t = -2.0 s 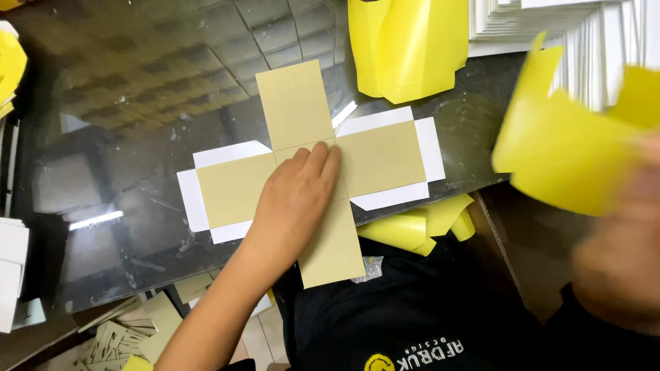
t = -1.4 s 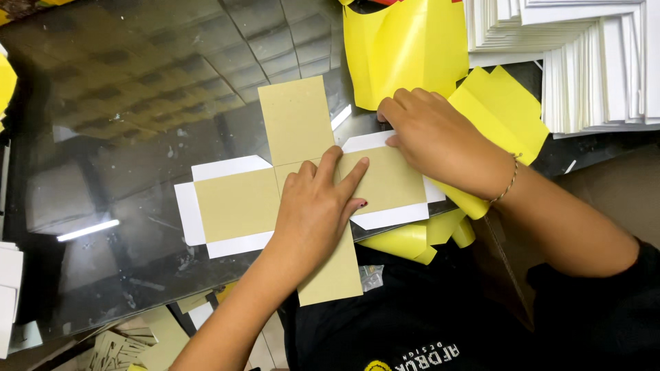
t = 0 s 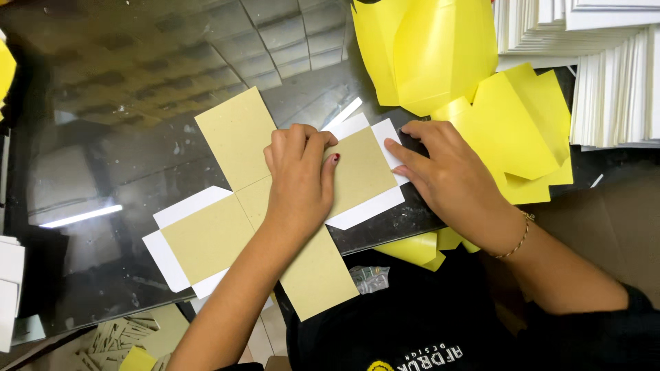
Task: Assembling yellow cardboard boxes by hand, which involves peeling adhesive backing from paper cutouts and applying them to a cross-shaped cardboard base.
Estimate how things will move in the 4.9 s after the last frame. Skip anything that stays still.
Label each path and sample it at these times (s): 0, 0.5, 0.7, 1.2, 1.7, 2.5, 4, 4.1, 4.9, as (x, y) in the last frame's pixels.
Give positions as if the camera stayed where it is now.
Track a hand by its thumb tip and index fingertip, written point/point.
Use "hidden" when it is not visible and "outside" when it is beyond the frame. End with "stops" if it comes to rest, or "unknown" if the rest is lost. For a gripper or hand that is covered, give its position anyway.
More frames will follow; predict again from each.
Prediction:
cross-shaped cardboard base with white covering: (274, 203) (271, 202) (272, 203) (274, 206) (278, 218) (279, 223) (293, 209) stops
left hand: (333, 156)/(334, 147) (323, 160)/(335, 145) (323, 162)/(335, 146) (322, 166)/(336, 149) (327, 188)/(345, 159) (299, 280)/(286, 244) (363, 219)/(353, 221) (360, 219)/(350, 223) (377, 259)/(383, 223)
right hand: (400, 164)/(391, 145) (402, 163)/(389, 143) (403, 162)/(390, 143) (401, 166)/(389, 145) (399, 166)/(387, 149) (397, 162)/(388, 144) (397, 205)/(399, 205) (398, 202)/(402, 202) (416, 224)/(387, 216)

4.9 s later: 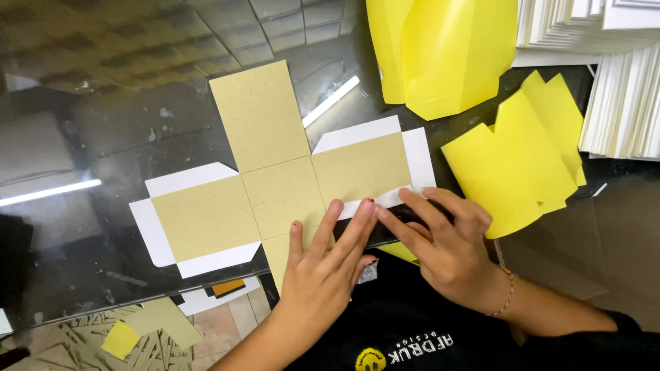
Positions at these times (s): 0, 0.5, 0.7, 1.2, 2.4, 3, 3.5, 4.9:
cross-shaped cardboard base with white covering: (283, 198) (276, 201) (276, 200) (275, 194) (283, 191) (290, 189) (287, 192) (266, 204)
left hand: (370, 249)/(379, 213) (357, 245)/(363, 207) (347, 233)/(337, 197) (355, 185)/(318, 120) (369, 206)/(371, 166) (378, 222)/(380, 181) (348, 213)/(361, 180) (193, 223)/(198, 219)
right hand: (414, 216)/(385, 207) (426, 204)/(386, 192) (428, 193)/(399, 173) (356, 126)/(353, 113) (443, 167)/(436, 138) (405, 165)/(404, 156) (393, 183)/(387, 149) (192, 184)/(192, 180)

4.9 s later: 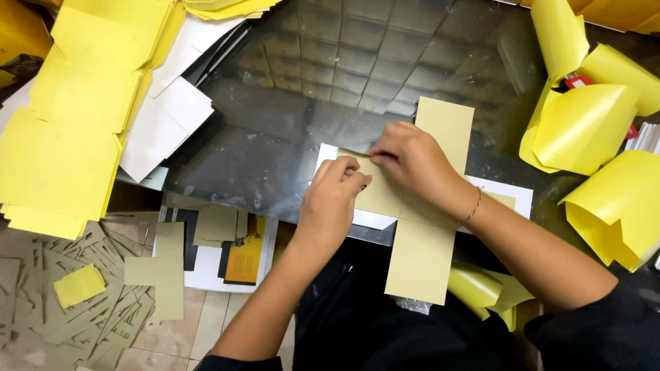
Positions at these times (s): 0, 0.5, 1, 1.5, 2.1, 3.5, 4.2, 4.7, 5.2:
cross-shaped cardboard base with white covering: (429, 196) (436, 203) (438, 202) (437, 203) (435, 208) (447, 210) (384, 185) (373, 130) (348, 125)
red utility knife: (583, 85) (583, 85) (583, 85) (583, 85) (583, 85) (583, 85) (583, 85) (588, 91) (638, 112)
left hand: (361, 184)/(366, 183) (363, 187)/(357, 148) (359, 229)/(359, 203) (361, 203)/(346, 194) (341, 185)/(335, 176) (381, 208)/(379, 161) (318, 162)/(339, 170) (408, 119)/(434, 66) (408, 225)/(410, 179)
right hand: (373, 157)/(375, 154) (394, 185)/(384, 168) (403, 228)/(398, 214) (374, 207)/(387, 208) (397, 208)/(370, 191) (410, 236)/(395, 211) outside (607, 113)/(603, 100) (627, 68)/(620, 102)

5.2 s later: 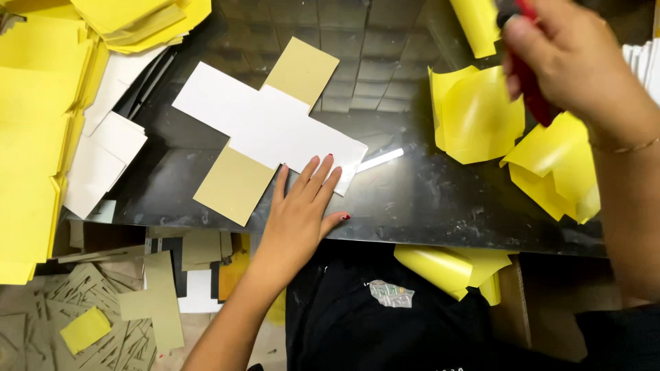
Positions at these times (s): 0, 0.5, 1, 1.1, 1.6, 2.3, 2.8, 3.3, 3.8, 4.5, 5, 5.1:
cross-shaped cardboard base with white covering: (268, 129) (267, 127) (267, 129) (272, 127) (284, 124) stops
curled yellow backing sheets: (476, 113) (476, 113) (476, 113) (476, 113) (476, 113) (476, 113) (476, 113) (476, 113) (476, 113) (476, 113) (476, 113) (457, 81)
red utility knife: (528, 67) (379, 141) (379, 145) (383, 149) (399, 159) (395, 163) (415, 164) (395, 165) (394, 161) (520, 73) (491, 90) (485, 93)
left hand: (347, 215)/(339, 170) (359, 195)/(354, 152) (356, 196)/(353, 150) (355, 194)/(356, 152) (355, 197)/(363, 160) (354, 195)/(362, 159) (353, 193)/(363, 162) (354, 193)/(364, 163) (354, 192)/(364, 162) (358, 186)/(357, 146) (391, 237)/(399, 209) (376, 236)/(384, 213)
right hand: (505, 28)/(508, 61) (385, 151)/(399, 150) (397, 171)/(404, 159) (402, 175)/(408, 163) (428, 184)/(424, 176) (407, 186)/(411, 166) (444, 189)/(429, 170) (407, 182)/(407, 166) (415, 179)/(407, 160) (514, 92)/(527, 59) (494, 61)/(520, 34) (443, 85)/(473, 47)

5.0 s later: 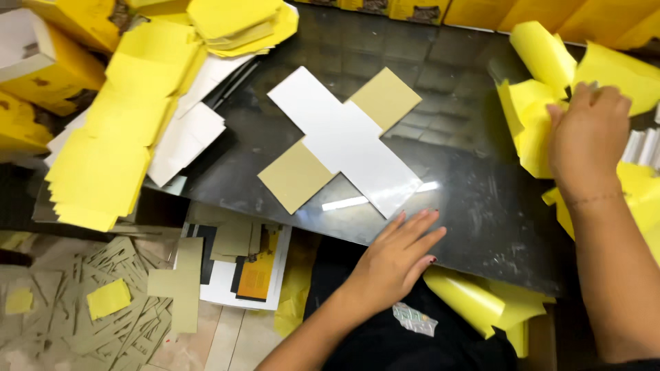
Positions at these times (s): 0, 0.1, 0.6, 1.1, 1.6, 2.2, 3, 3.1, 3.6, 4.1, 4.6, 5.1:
curled yellow backing sheets: (529, 124) (515, 123) (480, 151) (601, 82) (530, 127) hidden hidden hidden hidden hidden hidden hidden
white adhesive cutout with yellow backing: hidden hidden (215, 8) (227, 3) (235, 2) outside (451, 168) (464, 160) (471, 168) (467, 161) (467, 158) (490, 168)
left hand: (432, 257)/(445, 231) (419, 253)/(431, 232) (281, 126)/(283, 104) (241, 31)/(244, 46) (228, 27)/(233, 31) outside (412, 184)/(420, 145) (416, 192)/(430, 155) (414, 218)/(446, 182) (427, 215)/(446, 187) (435, 220)/(454, 186) (445, 213)/(458, 190)
right hand: (554, 110)/(584, 88) (500, 124)/(534, 94) (501, 204)/(484, 173) (606, 121)/(611, 83) (532, 152)/(526, 131) (354, 262)/(340, 238) (459, 165)/(473, 146) (470, 166)/(477, 155) (442, 203)/(441, 199) (444, 206)/(443, 203) (449, 207)/(447, 206) (447, 215)/(444, 211)

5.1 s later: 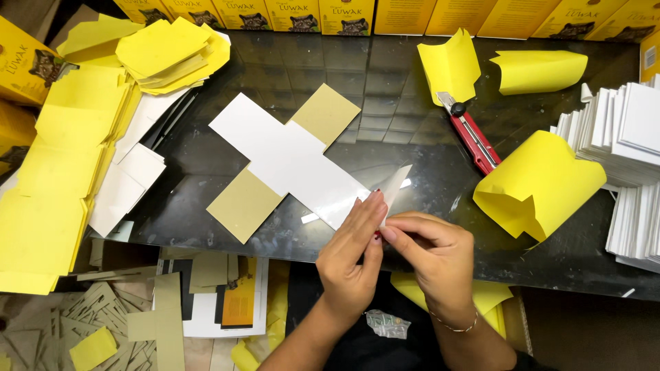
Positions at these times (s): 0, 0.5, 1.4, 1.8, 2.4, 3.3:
white adhesive cutout with yellow backing: (388, 194) (388, 193) (389, 192) (393, 203) (396, 206) (336, 194)
left hand: (376, 232)/(384, 208) (383, 233)/(388, 209) (383, 233)/(387, 209) (376, 235)/(383, 207) (377, 237)/(385, 208) (304, 223)/(309, 213)
right hand: (384, 231)/(381, 227) (392, 228)/(388, 226) (393, 230)/(390, 221) (393, 235)/(390, 224) (391, 239)/(389, 228) (323, 222)/(320, 224)

